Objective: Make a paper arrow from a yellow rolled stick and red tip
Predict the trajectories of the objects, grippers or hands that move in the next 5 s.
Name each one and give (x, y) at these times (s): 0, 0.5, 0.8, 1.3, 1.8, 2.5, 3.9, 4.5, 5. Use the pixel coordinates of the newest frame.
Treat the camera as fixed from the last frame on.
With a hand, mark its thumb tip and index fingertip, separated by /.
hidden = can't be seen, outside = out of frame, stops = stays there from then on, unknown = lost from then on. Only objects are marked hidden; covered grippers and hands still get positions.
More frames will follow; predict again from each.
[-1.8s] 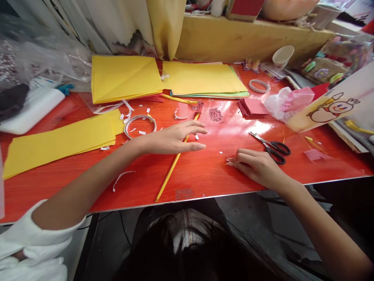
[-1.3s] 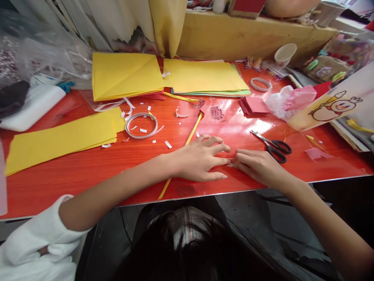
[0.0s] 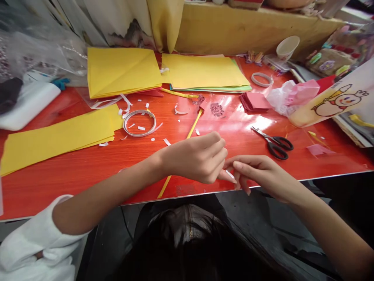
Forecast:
yellow rolled paper stick with red tip: (183, 147) (183, 147) (183, 147) (183, 147) (183, 147) (211, 169) (188, 150) (283, 162) (299, 98)
small white tape strip: (230, 174) (225, 178) (224, 179) (226, 178) (235, 170) (234, 162) stops
left hand: (229, 174)/(213, 159) (224, 173)/(206, 165) (223, 175)/(205, 165) (222, 173)/(203, 162) (210, 156)/(194, 146) (213, 109)/(211, 114) (214, 125)/(223, 115) (216, 123)/(221, 119) (209, 115)/(208, 115)
right hand: (233, 165)/(224, 173) (226, 176)/(226, 178) (223, 175)/(221, 174) (226, 173)/(231, 179) (237, 166)/(240, 171) (231, 104)/(231, 112) (228, 109)/(229, 115) (226, 111)/(229, 115) (229, 108)/(232, 112)

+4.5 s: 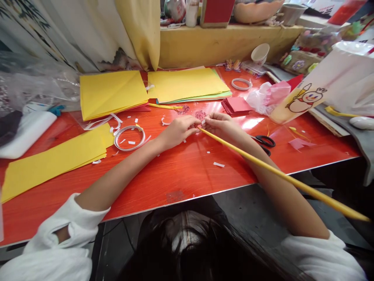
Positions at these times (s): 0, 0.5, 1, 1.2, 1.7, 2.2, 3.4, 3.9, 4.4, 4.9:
yellow rolled paper stick with red tip: (257, 161) (261, 103) (234, 98) (213, 112) (217, 114) (229, 84) (211, 82) (209, 83) stops
left hand: (199, 131)/(203, 126) (191, 124)/(192, 123) (190, 119)/(190, 121) (189, 119)/(191, 120) (183, 132)/(184, 129) (194, 129)/(190, 128) (193, 128)/(190, 126) stops
right hand: (204, 119)/(208, 122) (207, 116)/(211, 119) (194, 124)/(197, 128) (196, 121)/(200, 126) (196, 127)/(196, 130) (194, 128)/(196, 131) (189, 130)/(193, 132) (188, 131)/(193, 127) (189, 129)/(194, 127) (187, 134)/(193, 127)

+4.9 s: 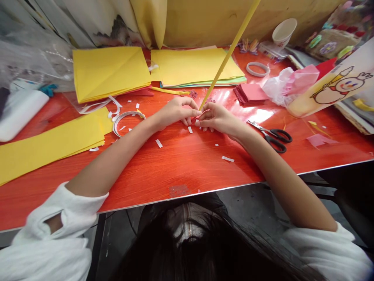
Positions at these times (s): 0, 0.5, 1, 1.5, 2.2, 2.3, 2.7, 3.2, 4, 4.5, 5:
yellow rolled paper stick with red tip: (226, 59) (225, 59) (244, 65) (244, 33) (190, 34) (192, 34) (200, 37) (196, 37) (177, 38) (181, 41) (174, 39)
left hand: (202, 114)/(198, 113) (202, 114)/(198, 113) (203, 111)/(203, 110) (204, 96)/(210, 98) (204, 103)/(205, 101) (205, 103)/(204, 103) (204, 104)/(205, 103) (204, 104)/(208, 102) (205, 105)/(206, 109) (205, 104)/(205, 110) (203, 96)/(206, 105)
right hand: (194, 123)/(201, 115) (200, 123)/(201, 116) (203, 118)/(197, 123) (209, 104)/(201, 108) (207, 105)/(203, 114) (206, 106)/(202, 115) (205, 107)/(202, 117) (207, 107)/(202, 115) (206, 110)/(200, 117) (207, 112)/(201, 117) (208, 108)/(201, 115)

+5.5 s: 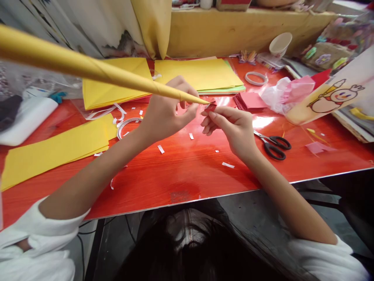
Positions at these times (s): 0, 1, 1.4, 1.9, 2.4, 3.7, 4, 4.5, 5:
yellow rolled paper stick with red tip: (140, 84) (135, 111) (187, 168) (193, 154) (188, 155) (206, 161) (203, 157) (203, 154) (209, 135)
left hand: (198, 105)/(198, 108) (205, 108)/(204, 115) (196, 104)/(196, 110) (191, 94)/(192, 106) (208, 98)/(203, 111) (200, 98)/(192, 106) (191, 93)/(185, 103) (199, 107)/(194, 113) (204, 99)/(200, 105)
right hand: (211, 113)/(204, 118) (207, 115)/(202, 122) (206, 116)/(200, 120) (209, 112)/(204, 118) (202, 115)/(195, 125) (194, 134)/(184, 136) (192, 135)/(181, 134) (194, 130)/(182, 129) (204, 119)/(186, 121)

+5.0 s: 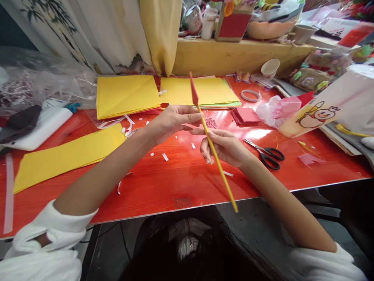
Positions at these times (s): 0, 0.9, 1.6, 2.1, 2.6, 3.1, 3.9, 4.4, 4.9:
yellow rolled paper stick with red tip: (212, 145) (189, 96) (237, 103) (233, 104) (236, 103) (246, 101) (250, 103) (263, 98) (222, 98)
left hand: (207, 116)/(204, 120) (203, 114)/(204, 121) (216, 141)/(214, 146) (220, 142)/(209, 149) (219, 144)/(206, 147) (218, 147)/(204, 151) (216, 140)/(207, 150) (215, 143)/(211, 149) (217, 138)/(213, 145)
right hand: (207, 132)/(191, 133) (211, 129)/(200, 141) (216, 122)/(216, 131) (209, 130)/(209, 136) (212, 126)/(212, 132) (212, 128)/(213, 135) (212, 128)/(215, 140) (210, 126)/(216, 137) (213, 125)/(207, 130)

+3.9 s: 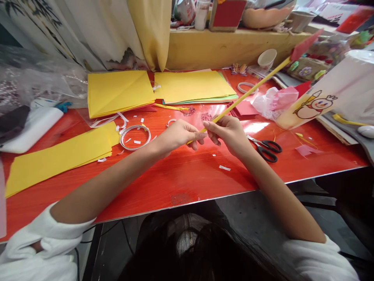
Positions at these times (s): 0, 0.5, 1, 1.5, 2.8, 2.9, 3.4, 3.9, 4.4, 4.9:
yellow rolled paper stick with red tip: (245, 94) (258, 88) (216, 91) (213, 107) (216, 103) (212, 99) (212, 112) (212, 113) (213, 101) (228, 95)
left hand: (212, 134)/(203, 145) (211, 138)/(208, 144) (212, 132)/(209, 140) (213, 134)/(206, 144) (207, 139)/(208, 144) (209, 141)/(210, 145) (212, 137)/(209, 143) (214, 140)/(210, 145) (217, 140)/(215, 145) (225, 147)/(222, 162)
right hand: (207, 122)/(211, 134) (205, 121)/(212, 132) (208, 119)/(203, 124) (205, 122)/(200, 125) (201, 130)/(203, 132) (200, 131)/(202, 133) (206, 123)/(200, 124) (206, 122)/(201, 126) (206, 127)/(205, 131) (214, 129)/(216, 136)

